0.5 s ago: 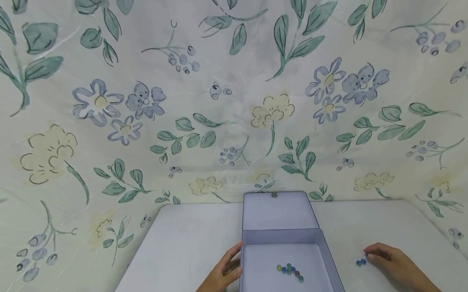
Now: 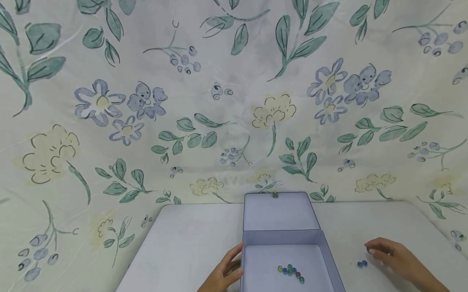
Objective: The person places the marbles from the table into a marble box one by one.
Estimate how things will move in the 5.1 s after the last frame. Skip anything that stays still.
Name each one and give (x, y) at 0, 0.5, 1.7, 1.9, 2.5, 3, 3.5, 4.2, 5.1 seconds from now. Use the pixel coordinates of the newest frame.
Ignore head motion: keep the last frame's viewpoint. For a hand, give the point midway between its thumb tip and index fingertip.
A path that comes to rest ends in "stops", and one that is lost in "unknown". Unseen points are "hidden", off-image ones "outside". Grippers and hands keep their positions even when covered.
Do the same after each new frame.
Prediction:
blue glass marble: (368, 250) (354, 240) (319, 235) (312, 234) (291, 231) (279, 237) (271, 242) (265, 255) (272, 268)
right hand: (350, 246) (338, 238) (306, 232) (299, 231) (278, 230) (267, 235) (258, 242) (252, 254) (258, 266)

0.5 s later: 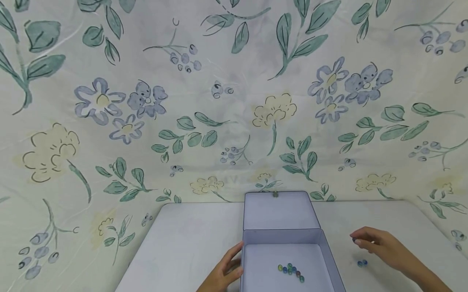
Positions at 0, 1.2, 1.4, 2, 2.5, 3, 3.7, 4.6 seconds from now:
blue glass marble: (354, 239) (319, 235) (312, 233) (291, 230) (279, 236) (271, 241) (265, 254) (272, 267)
right hand: (338, 237) (306, 231) (299, 231) (278, 229) (267, 234) (258, 241) (252, 253) (258, 265)

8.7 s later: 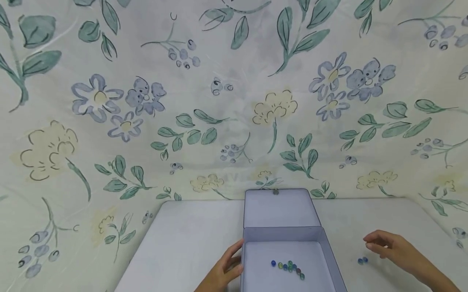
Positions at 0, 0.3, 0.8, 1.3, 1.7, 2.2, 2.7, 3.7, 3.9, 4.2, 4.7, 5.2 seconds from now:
blue glass marble: (365, 260) (365, 260) (365, 260) (365, 260) (364, 259) (363, 259) (364, 256) (363, 252) (362, 249) (354, 246) (340, 241) (323, 237)
right hand: (351, 241) (348, 244) (346, 249) (346, 252) (346, 254) (348, 257) (348, 253) (347, 250) (346, 246) (339, 243) (326, 238) (310, 234)

